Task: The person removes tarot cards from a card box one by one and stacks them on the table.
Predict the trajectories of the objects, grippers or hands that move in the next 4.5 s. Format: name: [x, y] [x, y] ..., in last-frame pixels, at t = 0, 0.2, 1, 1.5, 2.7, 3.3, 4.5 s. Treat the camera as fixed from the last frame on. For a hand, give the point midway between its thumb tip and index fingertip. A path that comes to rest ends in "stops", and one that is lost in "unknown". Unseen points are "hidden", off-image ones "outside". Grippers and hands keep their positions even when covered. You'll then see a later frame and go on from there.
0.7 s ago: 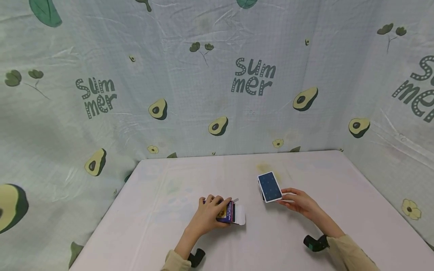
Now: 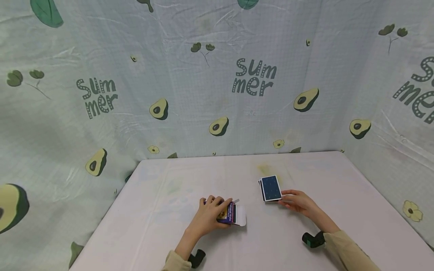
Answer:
right hand: [278, 196] [278, 196] [276, 196] [278, 198] [280, 199] [273, 199] [255, 207]

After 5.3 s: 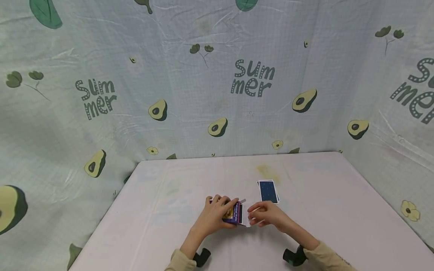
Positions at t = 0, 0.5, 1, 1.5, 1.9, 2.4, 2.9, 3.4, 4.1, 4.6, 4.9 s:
blue-backed tarot card: hidden hidden hidden hidden [244, 218] [246, 218] [246, 217] [248, 217] [250, 217] stops
right hand: [246, 212] [242, 213] [240, 213] [241, 214] [242, 213] [245, 211] [247, 210] [251, 208] [256, 208] [260, 207] [262, 207]

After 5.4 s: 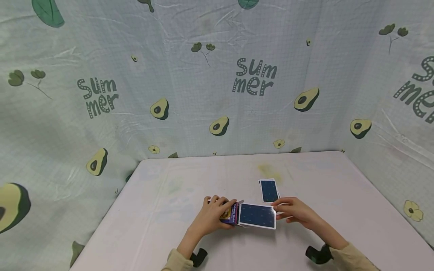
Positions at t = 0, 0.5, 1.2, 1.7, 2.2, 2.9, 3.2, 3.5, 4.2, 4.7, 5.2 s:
blue-backed tarot card: [258, 216] [262, 213] [268, 198] [270, 192] [269, 187] [269, 185] [269, 188] stops
right hand: [269, 207] [274, 205] [279, 200] [281, 196] [280, 191] [278, 191] [277, 193] [278, 194] [280, 198] stops

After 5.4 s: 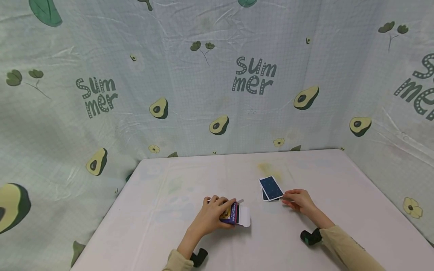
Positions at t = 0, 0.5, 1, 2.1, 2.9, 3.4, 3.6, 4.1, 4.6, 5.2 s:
right hand: [281, 195] [282, 195] [279, 197] [252, 213] [245, 215] [244, 215] [244, 214] [246, 214] [251, 210] [259, 209]

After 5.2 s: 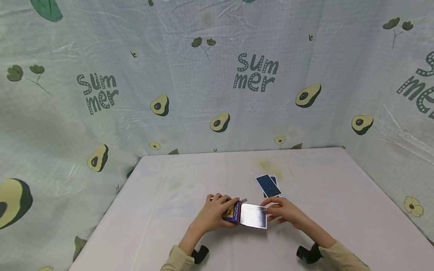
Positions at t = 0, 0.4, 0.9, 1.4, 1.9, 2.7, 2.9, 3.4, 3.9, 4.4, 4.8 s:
blue-backed tarot card: [254, 216] [256, 216] [263, 215] [269, 203] [271, 190] [270, 182] [271, 183] stops
right hand: [259, 208] [266, 208] [274, 208] [280, 200] [283, 193] [278, 187] [279, 187] [278, 189] [278, 192] [273, 192] [259, 199]

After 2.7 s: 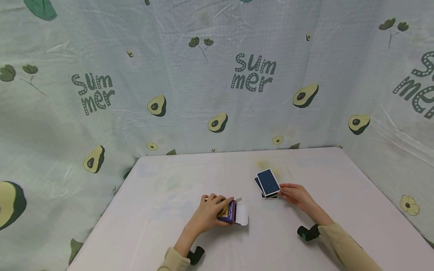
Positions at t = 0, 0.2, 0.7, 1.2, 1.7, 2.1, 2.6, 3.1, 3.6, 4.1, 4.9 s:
right hand: [277, 187] [277, 187] [276, 189] [276, 193] [272, 192] [258, 199] [247, 209] [242, 212] [238, 212] [238, 213] [245, 210]

